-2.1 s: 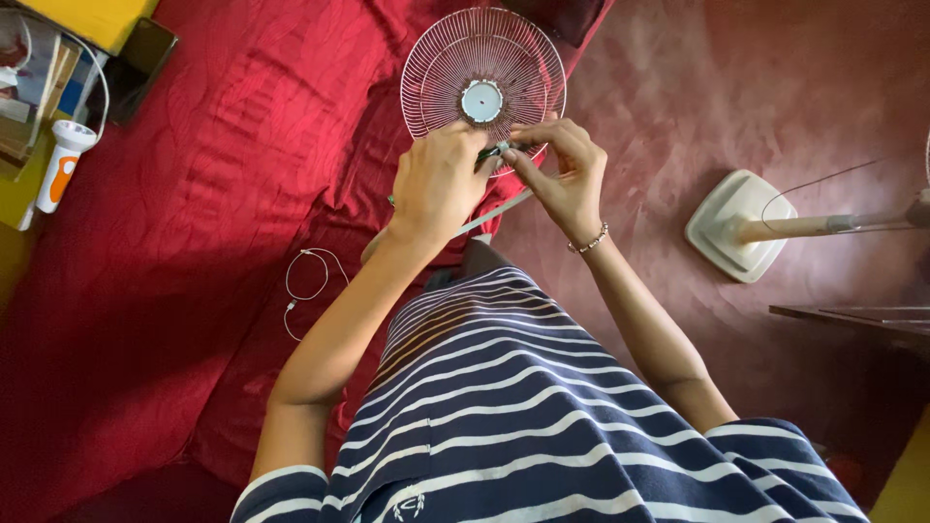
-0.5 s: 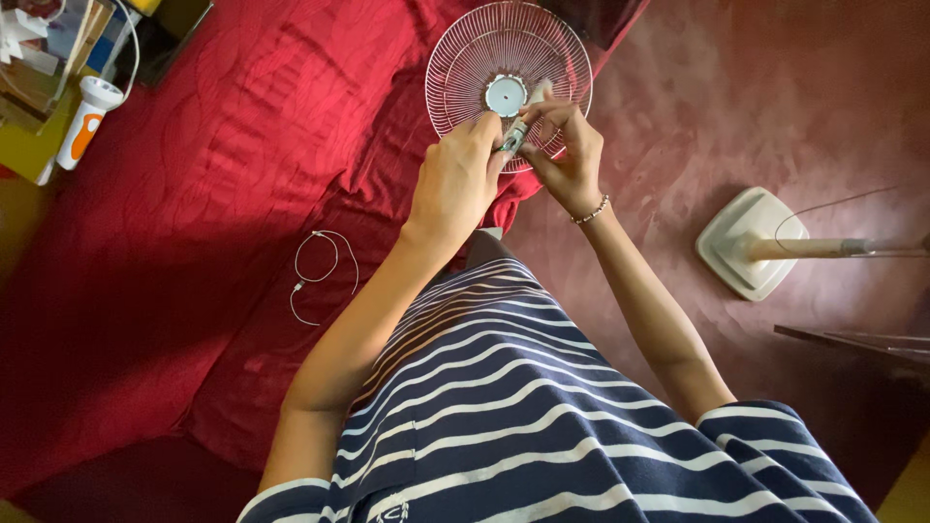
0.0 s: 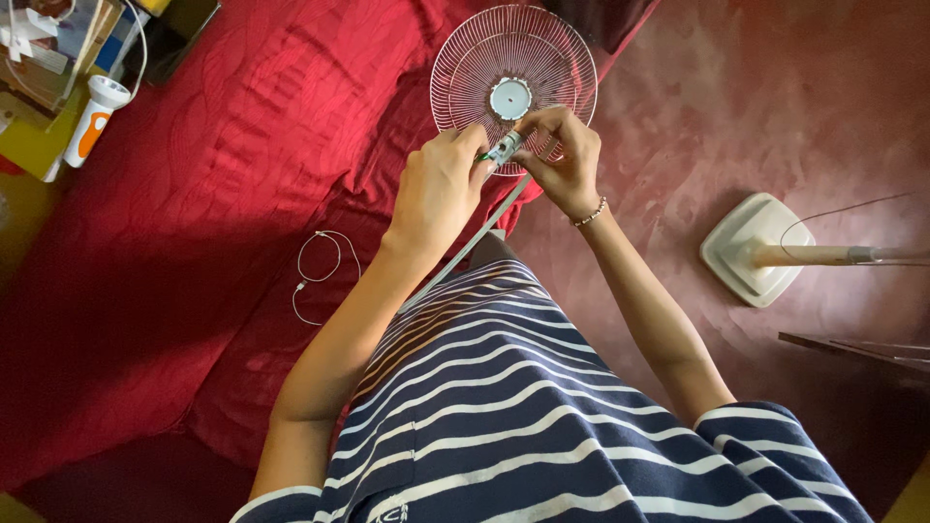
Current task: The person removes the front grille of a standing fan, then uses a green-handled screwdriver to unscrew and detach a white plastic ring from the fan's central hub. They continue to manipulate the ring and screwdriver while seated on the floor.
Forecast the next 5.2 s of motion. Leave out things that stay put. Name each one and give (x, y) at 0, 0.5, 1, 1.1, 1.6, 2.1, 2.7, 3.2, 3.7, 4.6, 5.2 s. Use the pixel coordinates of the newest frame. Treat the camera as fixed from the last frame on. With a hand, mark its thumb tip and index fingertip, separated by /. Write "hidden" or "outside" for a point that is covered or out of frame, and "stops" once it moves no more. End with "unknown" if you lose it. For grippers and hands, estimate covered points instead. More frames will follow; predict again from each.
white plastic fan guard ring: (465, 211) (459, 217) (455, 210) (455, 209) (454, 210) (453, 211) (452, 211) (454, 210) (456, 210) (463, 175) (460, 172)
green-handled screwdriver: (480, 157) (426, 109) (458, 133) (454, 135) (457, 140) (452, 142) (452, 140) (458, 139) (460, 138) (472, 123) (465, 121)
left hand: (494, 160)/(479, 145) (443, 124)/(439, 101) (450, 140)/(442, 121) (450, 147)/(445, 130) (453, 147)/(452, 133) (449, 142)/(452, 134) (452, 139)/(453, 127) (456, 145)/(456, 130) (460, 144)/(456, 131) (463, 137)/(467, 115) (455, 139)/(459, 113)
right hand: (508, 151)/(542, 137) (517, 141)/(545, 121) (513, 128)/(545, 116) (513, 127)/(545, 116) (514, 126)/(547, 113) (510, 124)/(547, 114) (513, 123)/(549, 112) (512, 124)/(548, 114) (512, 123)/(546, 113) (520, 109)/(549, 101) (514, 103)/(538, 91)

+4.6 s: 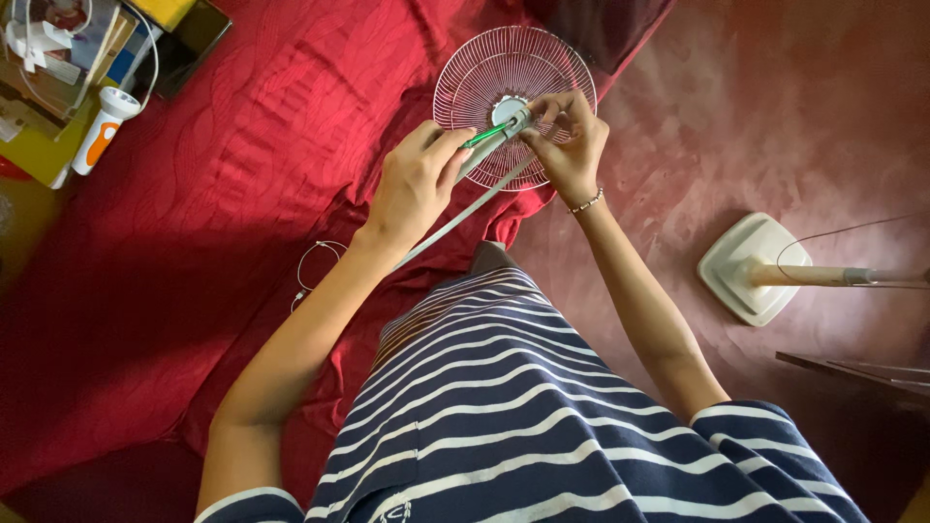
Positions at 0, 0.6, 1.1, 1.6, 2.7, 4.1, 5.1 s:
white plastic fan guard ring: (465, 189) (463, 187) (475, 197) (484, 195) (498, 210) (524, 235) (528, 227)
green-handled screwdriver: (475, 139) (469, 137) (472, 158) (466, 172) (457, 194) (448, 274) (476, 199)
left hand: (466, 153)/(470, 132) (458, 154)/(463, 130) (489, 169)/(478, 133) (474, 178)/(482, 152) (491, 203)/(485, 179) (452, 223)/(461, 227) (502, 228)/(496, 209)
right hand: (522, 127)/(550, 119) (516, 121)/(539, 110) (501, 149)/(523, 126) (495, 172)/(497, 150) (513, 194)/(510, 174) (518, 235)/(509, 214) (523, 229)/(509, 206)

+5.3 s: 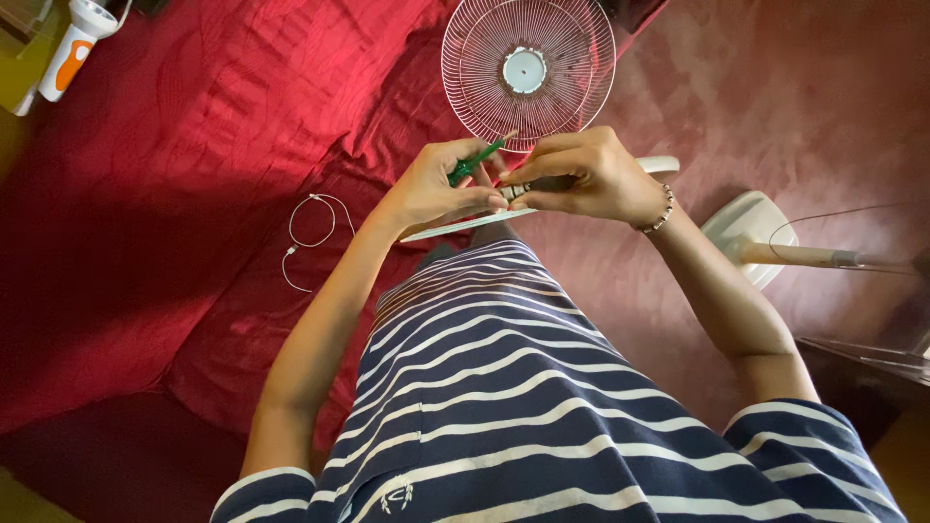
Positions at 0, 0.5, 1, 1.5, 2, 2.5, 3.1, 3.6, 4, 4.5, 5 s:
white plastic fan guard ring: (529, 198) (528, 184) (532, 191) (529, 178) (538, 145) (522, 112) (502, 114) (485, 107) (497, 107) (480, 103) (458, 99)
green-handled screwdriver: (475, 160) (473, 155) (477, 168) (477, 174) (473, 154) (499, 200) (506, 243) (496, 239) (494, 241) (681, 211) (609, 185)
small metal nut: hidden hidden hidden hidden (538, 148) (562, 174) hidden hidden hidden hidden hidden
left hand: (501, 203)/(502, 172) (507, 200)/(522, 143) (513, 205)/(529, 156) (518, 201)/(524, 151) (529, 181)/(531, 125) (543, 198)/(548, 143) (545, 209)/(555, 168) (531, 205)/(541, 161) (535, 211)/(537, 163) (522, 183)/(515, 138) (530, 189)/(541, 160)
right hand: (524, 206)/(508, 170) (526, 193)/(530, 168) (545, 192)/(537, 173) (537, 187)/(531, 173) (561, 155)/(552, 134) (560, 196)/(583, 157) (556, 199)/(580, 179) (547, 204)/(567, 176) (488, 266)/(506, 225) (684, 181)/(666, 183) (543, 189)/(569, 166)

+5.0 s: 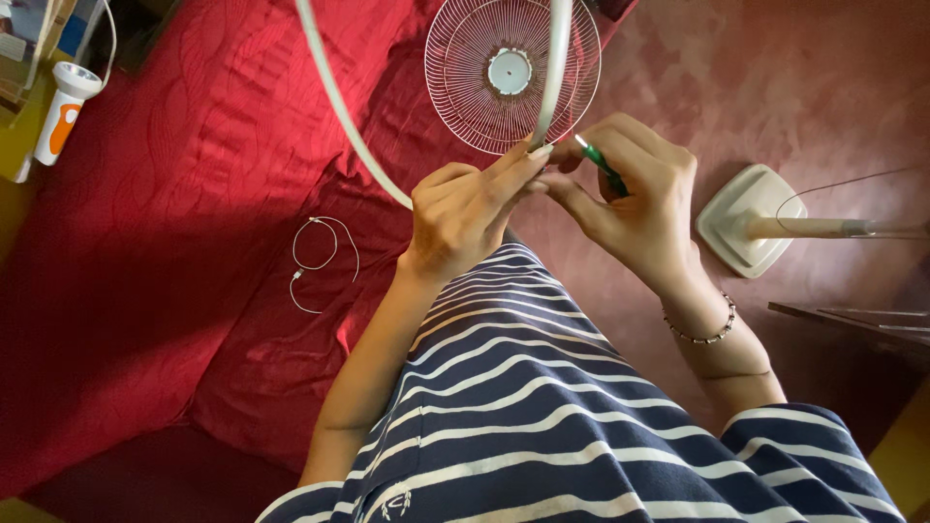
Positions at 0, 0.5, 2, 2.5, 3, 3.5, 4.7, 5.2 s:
white plastic fan guard ring: (443, 94) (426, 89) (449, 135) (432, 158) (467, 168) (512, 190) (564, 239) (550, 295)
green-handled screwdriver: (603, 167) (594, 199) (554, 146) (590, 162) (548, 214) (558, 236) (571, 283) (556, 324)
left hand: (524, 178)/(532, 148) (536, 174)/(545, 138) (470, 158)/(465, 125) (453, 169)/(448, 137) (487, 209)/(485, 178) (503, 220)/(512, 193) (494, 207)/(500, 195) (445, 163)/(441, 158)
right hand: (536, 177)/(561, 152) (553, 168)/(562, 158) (537, 130)/(539, 131) (552, 153)/(556, 148) (487, 223)/(502, 189) (508, 234)/(526, 205) (555, 253)/(572, 257) (549, 293)/(559, 300)

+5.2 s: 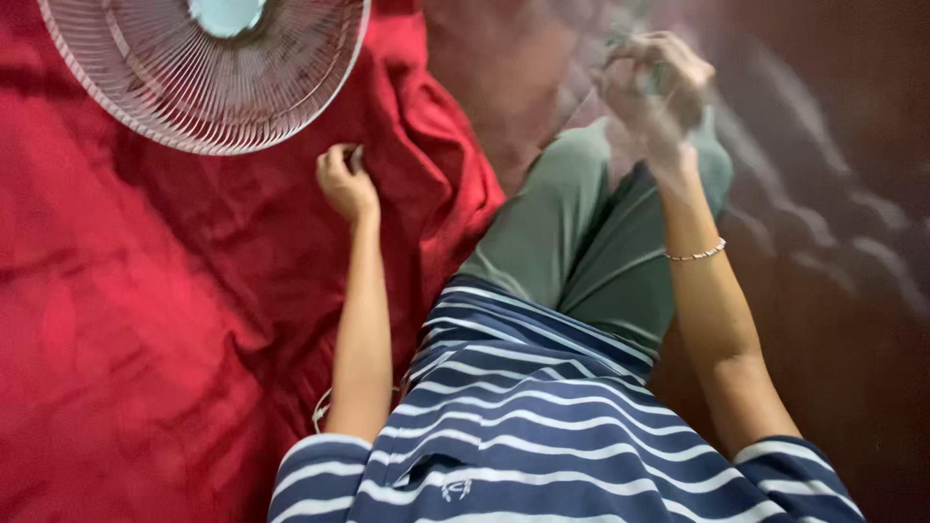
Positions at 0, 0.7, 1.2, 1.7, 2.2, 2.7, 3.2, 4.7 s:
white plastic fan guard ring: (603, 65) (677, 116) (653, 140) (655, 166) (654, 172) (648, 172) (642, 169) (692, 170)
green-handled screwdriver: (657, 78) (695, 188) (655, 243) (645, 275) (638, 287) (632, 293) (627, 291) (655, 279)
small metal nut: (347, 154) (596, 131) (643, 206) (638, 219) (634, 231) (629, 243) (621, 243) hidden
left hand: (356, 143)/(347, 145) (568, 114)/(553, 98) (600, 188)/(609, 171) (574, 216)/(622, 210) (582, 228)/(611, 215) (588, 225)/(599, 219) (588, 226)/(589, 214) (612, 200)/(630, 195)
right hand: (600, 67)/(622, 52) (635, 161)/(653, 155) (598, 203)/(615, 199) (592, 223)/(607, 225) (588, 231)/(603, 232) (584, 237)/(598, 237) (582, 239)/(592, 238) (613, 218)/(631, 218)

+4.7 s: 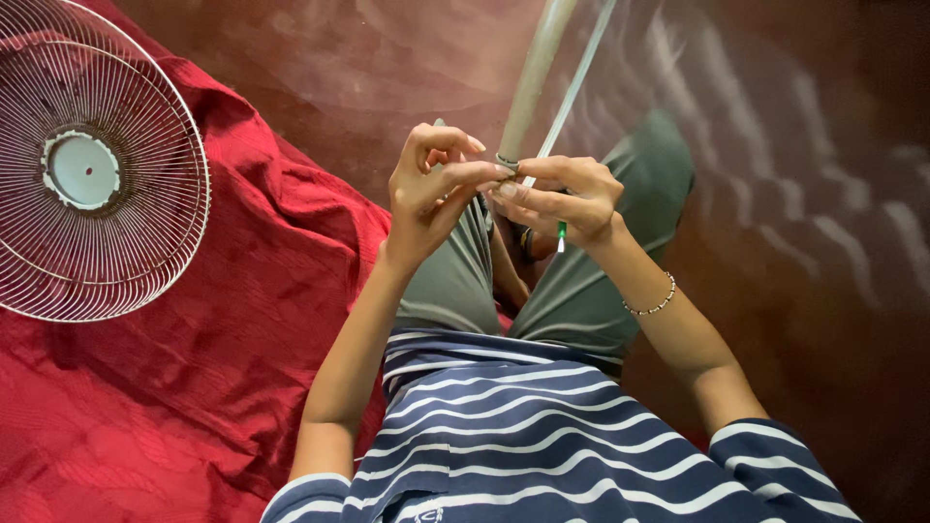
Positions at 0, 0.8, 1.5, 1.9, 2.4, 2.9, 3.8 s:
white plastic fan guard ring: (541, 116) (544, 121) (543, 121) (551, 124) (551, 122) (554, 121) (528, 92)
green-handled screwdriver: (561, 232) (569, 243) (566, 245) (571, 248) (572, 247) (569, 247) (588, 77)
left hand: (487, 176)/(494, 164) (495, 184)/(495, 166) (496, 187)/(500, 172) (506, 194)/(502, 177) (505, 190)/(500, 176) (504, 183)/(501, 172) (496, 49)/(505, 64)
right hand: (499, 191)/(505, 185) (506, 196)/(513, 193) (504, 196)/(514, 196) (509, 197)/(518, 199) (508, 196)/(517, 197) (505, 197)/(515, 196) (531, 72)/(550, 49)

